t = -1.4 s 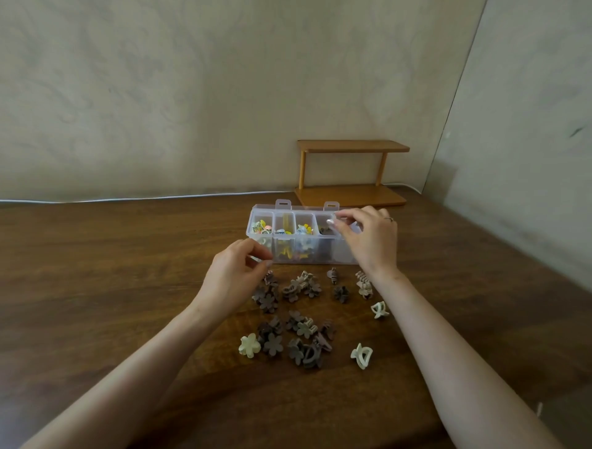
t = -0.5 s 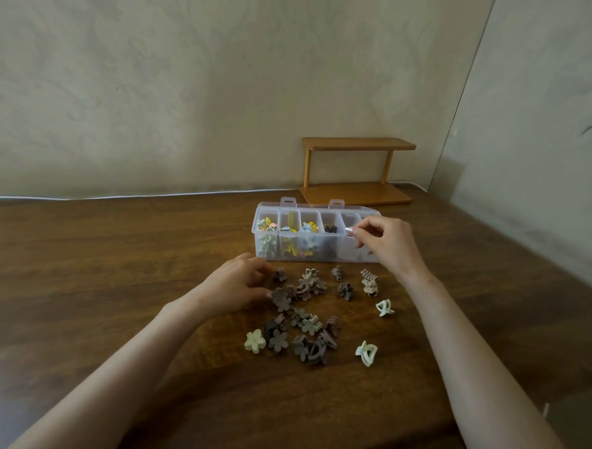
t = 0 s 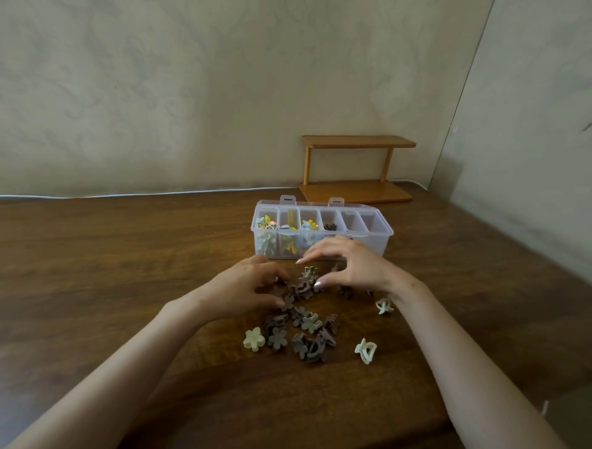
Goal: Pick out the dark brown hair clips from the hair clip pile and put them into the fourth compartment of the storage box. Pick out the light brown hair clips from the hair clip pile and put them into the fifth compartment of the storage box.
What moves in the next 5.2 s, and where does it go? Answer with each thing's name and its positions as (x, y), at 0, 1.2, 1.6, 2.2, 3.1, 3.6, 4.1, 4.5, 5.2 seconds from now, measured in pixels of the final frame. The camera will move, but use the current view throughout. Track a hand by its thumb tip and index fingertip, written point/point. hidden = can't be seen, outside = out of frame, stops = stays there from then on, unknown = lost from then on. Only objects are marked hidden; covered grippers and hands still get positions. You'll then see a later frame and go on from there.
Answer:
cream flower hair clip: (253, 339) (258, 335) (294, 313) stops
large cream loop hair clip: (365, 350) (365, 350) (365, 350) (365, 350) (349, 333) (349, 342) stops
small cream loop hair clip: (384, 305) (384, 305) (384, 305) (384, 305) (384, 305) (384, 305) (384, 305) (347, 325) (345, 311)
beige claw hair clip: (370, 286) (370, 286) (355, 288) stops
pinkish tan claw hair clip: (367, 272) (367, 272) (355, 273) (346, 265) stops
taupe flower hair clip: (345, 289) (345, 289) hidden hidden hidden hidden hidden hidden (353, 270)
large grey flower hair clip: (278, 338) (278, 338) (298, 328) stops
left hand: (287, 300)/(294, 275) (258, 359)/(275, 303) (292, 312)/(301, 290) (299, 287)/(297, 269) (355, 334)/(361, 297) (281, 283)/(294, 284) (294, 278)/(299, 270) (329, 327)/(336, 323) (306, 286)/(311, 287)
right hand: (312, 283)/(298, 263) (358, 256)/(355, 257) (364, 266)/(346, 260) (375, 283)/(369, 274) (354, 272)/(335, 259) (360, 268)/(340, 272) (342, 276)/(333, 273) (349, 319)/(339, 312) (340, 299)/(342, 299)

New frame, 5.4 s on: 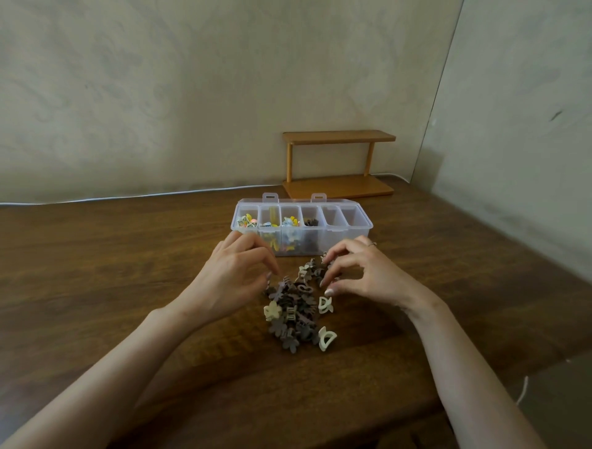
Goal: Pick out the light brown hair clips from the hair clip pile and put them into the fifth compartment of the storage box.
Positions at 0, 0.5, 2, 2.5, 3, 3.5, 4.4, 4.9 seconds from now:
cream flower hair clip: (272, 311) (272, 311) (272, 311) (272, 309) (269, 309) (287, 264) (374, 210) hidden
large cream loop hair clip: (326, 338) (326, 338) (328, 342) (345, 257) hidden hidden hidden hidden
grey-brown flower hair clip: hidden hidden hidden hidden hidden hidden (269, 284) (280, 266)
left hand: (274, 272)/(279, 272) (279, 314)/(277, 300) (283, 290)/(270, 290) (280, 314)/(269, 300) (276, 312)/(272, 300) (283, 265)/(284, 264) (268, 289)/(270, 275) (277, 276)/(278, 258)
right hand: (322, 289)/(322, 284) (323, 307)/(319, 293) (321, 359)/(317, 330) (343, 263)/(345, 255) (347, 210)/(346, 202) (287, 277)/(272, 250) (373, 215)/(377, 199) (354, 225)/(349, 213)

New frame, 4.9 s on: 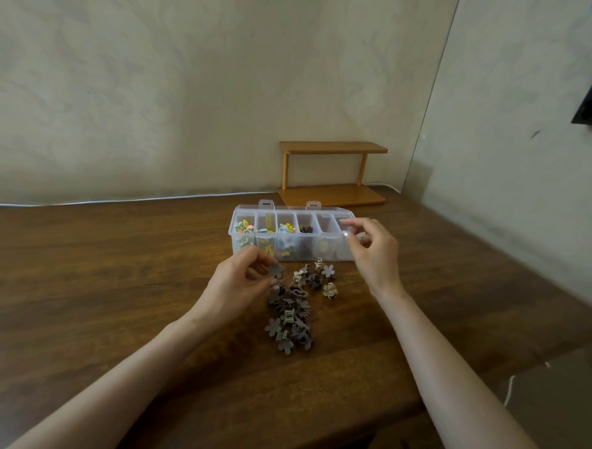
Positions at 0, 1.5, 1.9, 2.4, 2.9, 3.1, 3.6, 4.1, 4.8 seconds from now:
grey-brown flower hair clip: (275, 296) (276, 296) (272, 277) (328, 233) (361, 219) hidden hidden hidden hidden
mauve brown claw hair clip: hidden hidden hidden hidden (283, 285) (283, 284) (287, 255) (298, 255) hidden
left hand: (273, 280)/(274, 263) (272, 298)/(270, 290) (270, 276)/(267, 272) (292, 251)/(292, 244) (275, 290)/(290, 280) (280, 289)/(287, 279) (281, 258)/(294, 247) (290, 248)/(297, 244) (284, 266)/(292, 259)
right hand: (347, 232)/(343, 221) (350, 233)/(351, 224) (324, 238)/(320, 231) (323, 239)/(330, 229) (356, 223)/(364, 216) (356, 222)/(365, 210) (326, 245)/(318, 230) (298, 262)/(300, 250) (341, 226)/(346, 216)

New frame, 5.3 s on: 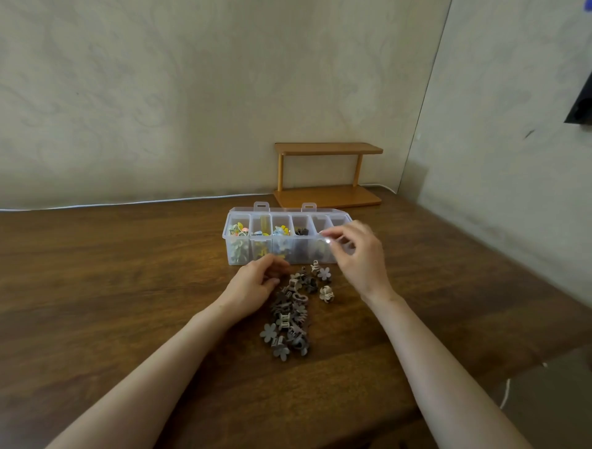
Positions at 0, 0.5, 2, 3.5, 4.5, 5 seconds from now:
beige claw hair clip: (327, 293) (327, 293) (327, 293) (327, 293) (363, 238) (340, 233)
beige flower hair clip: (295, 281) (297, 285) (287, 262) hidden hidden hidden
left hand: (276, 278)/(290, 264) (290, 285)/(290, 261) (286, 262)/(287, 255) (287, 280)/(294, 274) (298, 278)/(306, 269) (295, 274)/(297, 268)
right hand: (327, 239)/(321, 233) (303, 283)/(295, 272) (297, 271)/(290, 250) (310, 276)/(326, 277) (364, 240)/(366, 225) (349, 222)/(350, 210)

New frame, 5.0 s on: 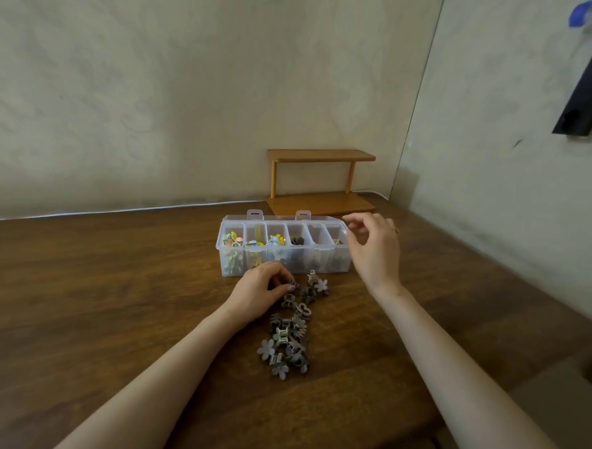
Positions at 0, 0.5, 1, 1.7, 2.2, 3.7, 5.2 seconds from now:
dark brown claw hair clip: hidden hidden hidden hidden (295, 287) (311, 259) (339, 239)
left hand: (292, 285)/(293, 279) (302, 280)/(301, 270) (322, 300)/(309, 283) (313, 292)/(305, 282) (312, 293)/(305, 282) (315, 266)/(314, 249) (295, 257)/(302, 254)
right hand: (346, 231)/(346, 219) (325, 283)/(315, 275) (317, 291)/(315, 279) (348, 222)/(344, 218) (354, 228)/(343, 241) (340, 237)/(331, 224) (349, 234)/(334, 236)

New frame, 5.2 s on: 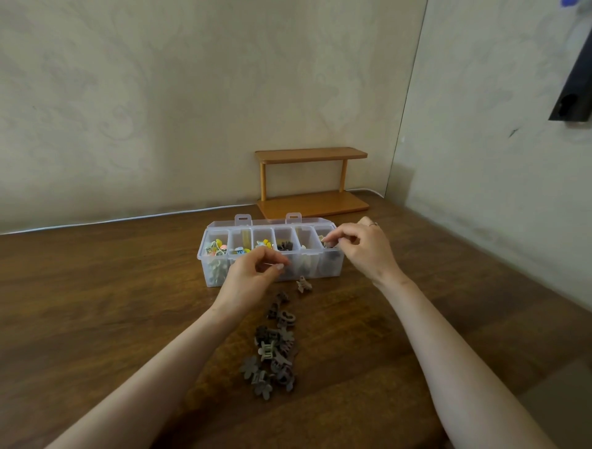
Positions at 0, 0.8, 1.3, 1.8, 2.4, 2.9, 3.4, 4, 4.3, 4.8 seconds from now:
small brown claw hair clip: (274, 310) (274, 310) (274, 310) (268, 301) (277, 287) (340, 235) (328, 244) hidden hidden hidden
left hand: (280, 264)/(288, 261) (304, 285)/(314, 280) (267, 294)/(278, 287) (264, 299)/(272, 291) (279, 288)/(280, 275) (284, 273)/(285, 263) (285, 278)/(287, 271) (288, 267)/(303, 260) (305, 241)/(312, 225) (281, 255)/(287, 245)
right hand: (339, 236)/(323, 239) (342, 232)/(333, 229) (339, 233)/(330, 229) (334, 235)/(324, 231) (283, 264)/(286, 260) (342, 231)/(343, 225) (337, 230)/(330, 243) (345, 227)/(334, 233) (342, 230)/(333, 240) (340, 232)/(329, 237)

